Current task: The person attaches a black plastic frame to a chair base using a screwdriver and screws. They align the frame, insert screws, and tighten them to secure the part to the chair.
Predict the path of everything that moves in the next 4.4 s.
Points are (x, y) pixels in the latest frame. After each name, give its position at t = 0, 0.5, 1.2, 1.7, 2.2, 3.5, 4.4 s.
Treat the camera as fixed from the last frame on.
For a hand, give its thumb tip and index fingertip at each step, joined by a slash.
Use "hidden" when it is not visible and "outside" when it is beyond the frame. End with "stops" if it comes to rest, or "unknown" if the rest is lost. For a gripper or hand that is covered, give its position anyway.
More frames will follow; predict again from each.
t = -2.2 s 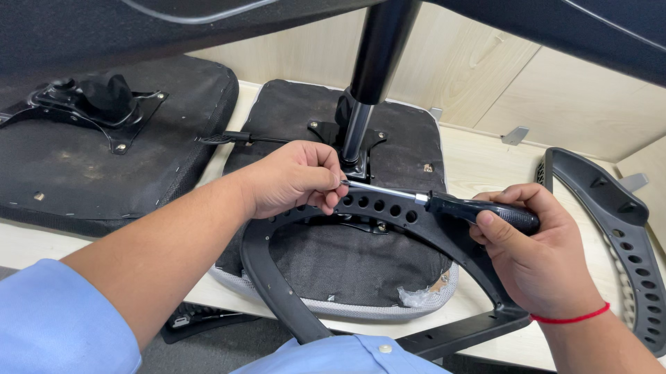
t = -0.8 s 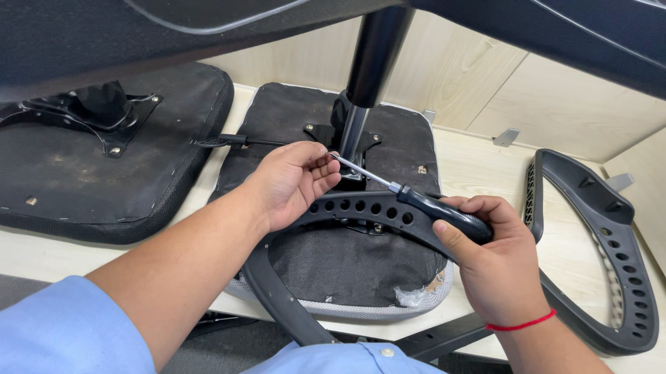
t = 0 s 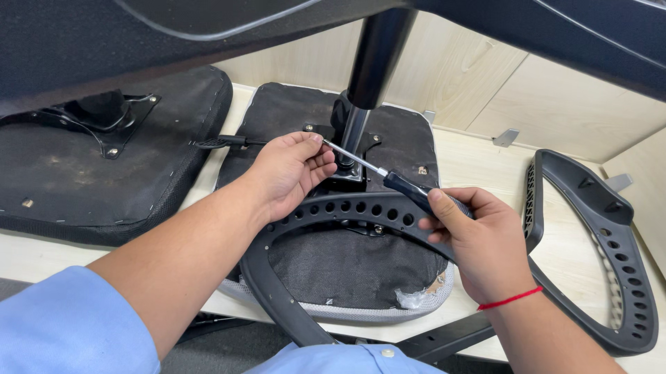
black-handled screwdriver: (402, 185) (405, 185) (422, 187) (450, 211) (446, 218) (396, 219) (389, 218)
black plastic armrest frame with holes: (384, 214) (384, 214) (384, 214) (384, 215) (378, 201) (359, 205) (359, 204)
small metal screw: (323, 140) (318, 147) (333, 144) (355, 197) (353, 206) (321, 218) (322, 217)
left hand: (318, 135)/(323, 143) (316, 139)/(319, 150) (324, 149)/(331, 156) (315, 220)/(326, 201) (311, 212)/(324, 203) (308, 219)/(323, 205) (307, 220)/(322, 204)
right hand: (436, 197)/(434, 197) (453, 192)/(445, 187) (467, 205)/(474, 194) (508, 226)/(519, 204) (500, 228)/(511, 206) (426, 230)/(439, 204) (423, 223)/(420, 205)

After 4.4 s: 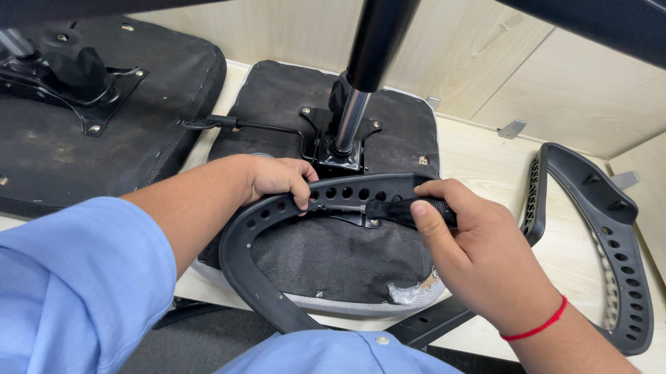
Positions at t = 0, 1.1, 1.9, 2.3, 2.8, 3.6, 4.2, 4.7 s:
black-handled screwdriver: (387, 210) (391, 216) (394, 212) (382, 214) (383, 221) (380, 219) (377, 220) (372, 209)
right hand: (423, 217)/(420, 197) (423, 213)/(419, 216) (438, 237)/(433, 200) (416, 228)/(415, 205) (423, 220)/(423, 211) (411, 237)/(414, 210) (404, 214)/(410, 217) (400, 221)/(406, 203)

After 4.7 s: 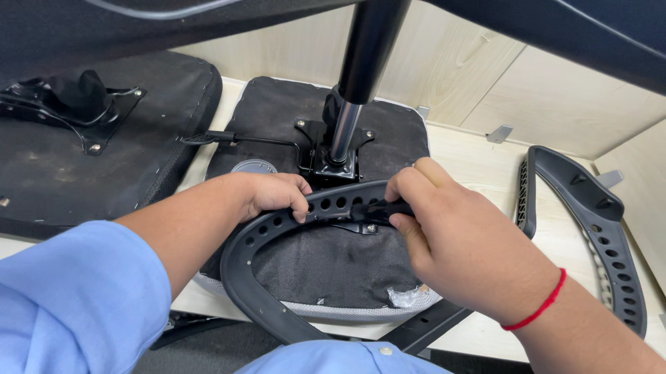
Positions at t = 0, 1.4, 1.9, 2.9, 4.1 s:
black-handled screwdriver: (368, 212) (365, 216) (356, 219) (362, 215) (359, 224)
left hand: (301, 218)/(313, 205) (325, 192)/(321, 209) (325, 194)/(322, 211) (327, 206)/(317, 211) (325, 211)/(315, 207)
right hand: (395, 222)/(400, 205) (382, 229)/(375, 213) (368, 228)/(376, 218) (408, 244)/(396, 212) (381, 246)/(397, 232)

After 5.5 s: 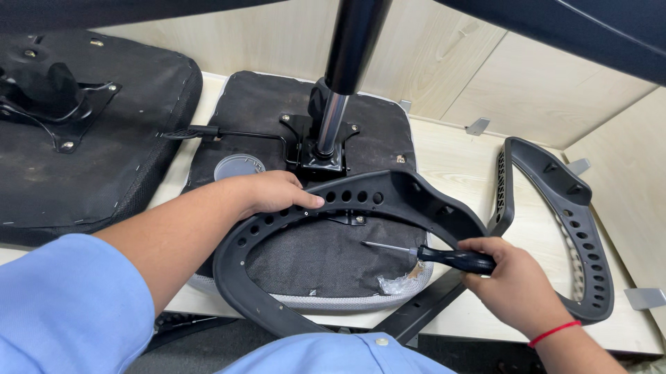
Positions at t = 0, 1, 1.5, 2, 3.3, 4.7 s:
black-handled screwdriver: (433, 256) (449, 201) (418, 181) (412, 179) (405, 210) (395, 216)
black plastic armrest frame with holes: (354, 194) (339, 191) (323, 195) (315, 195) (314, 203) (315, 197)
left hand: (320, 203)/(301, 199) (337, 211)/(330, 214) (323, 201)/(324, 191) (315, 203)/(321, 186) (319, 204)/(321, 198) (253, 163)/(243, 162)
right hand: (460, 274)/(464, 250) (480, 217)/(478, 202) (447, 187)/(441, 168) (446, 185)/(438, 169) (424, 229)/(428, 215) (419, 236)/(416, 222)

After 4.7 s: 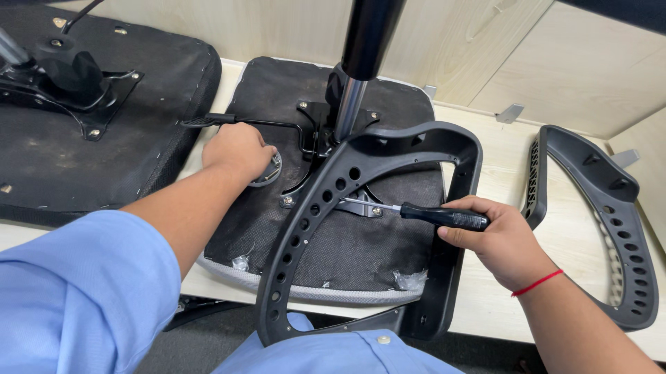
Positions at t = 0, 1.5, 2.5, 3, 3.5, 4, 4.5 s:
black-handled screwdriver: (416, 212) (414, 214) (412, 213) (429, 196) (426, 171) (418, 163) (410, 164)
small metal screw: hidden hidden hidden hidden (332, 148) (332, 133) (329, 125)
left hand: (272, 154)/(262, 153) (272, 157)/(270, 152) (266, 153)/(263, 153) (286, 143)/(287, 141) (323, 144)/(331, 134) (323, 131)/(327, 124) (324, 121)/(327, 118)
right hand: (441, 234)/(439, 218) (438, 234)/(435, 223) (437, 234)/(436, 223) (461, 218)/(454, 195) (466, 187)/(469, 170) (458, 186)/(461, 166) (444, 180)/(443, 182)

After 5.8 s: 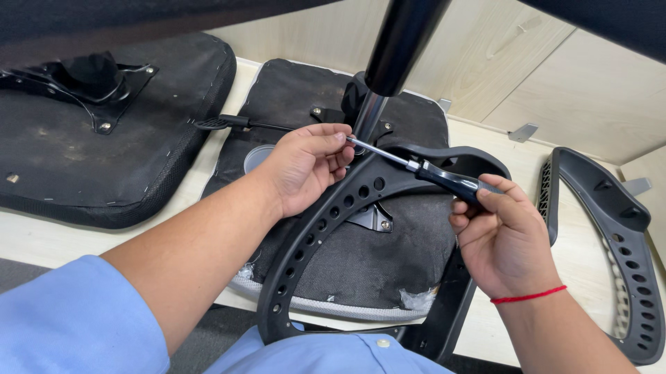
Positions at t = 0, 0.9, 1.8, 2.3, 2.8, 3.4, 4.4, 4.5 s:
black-handled screwdriver: (432, 173) (484, 208) (434, 213) (430, 210) (422, 210) (419, 207) (402, 207) (399, 203)
black plastic armrest frame with holes: (356, 195) (357, 196) (326, 209) stops
small metal screw: (349, 138) (392, 193) (357, 207) (355, 204) (353, 203) (354, 201) (350, 207) (349, 207)
left hand: (342, 134)/(348, 130) (365, 199)/(352, 187) (326, 205)/(333, 200) stops
right hand: (483, 194)/(484, 177) (538, 215)/(554, 198) (474, 220)/(487, 204) (469, 218)/(479, 203) (455, 218)/(468, 203) (454, 215)/(465, 200) (418, 215)/(423, 189) (427, 209)/(420, 179)

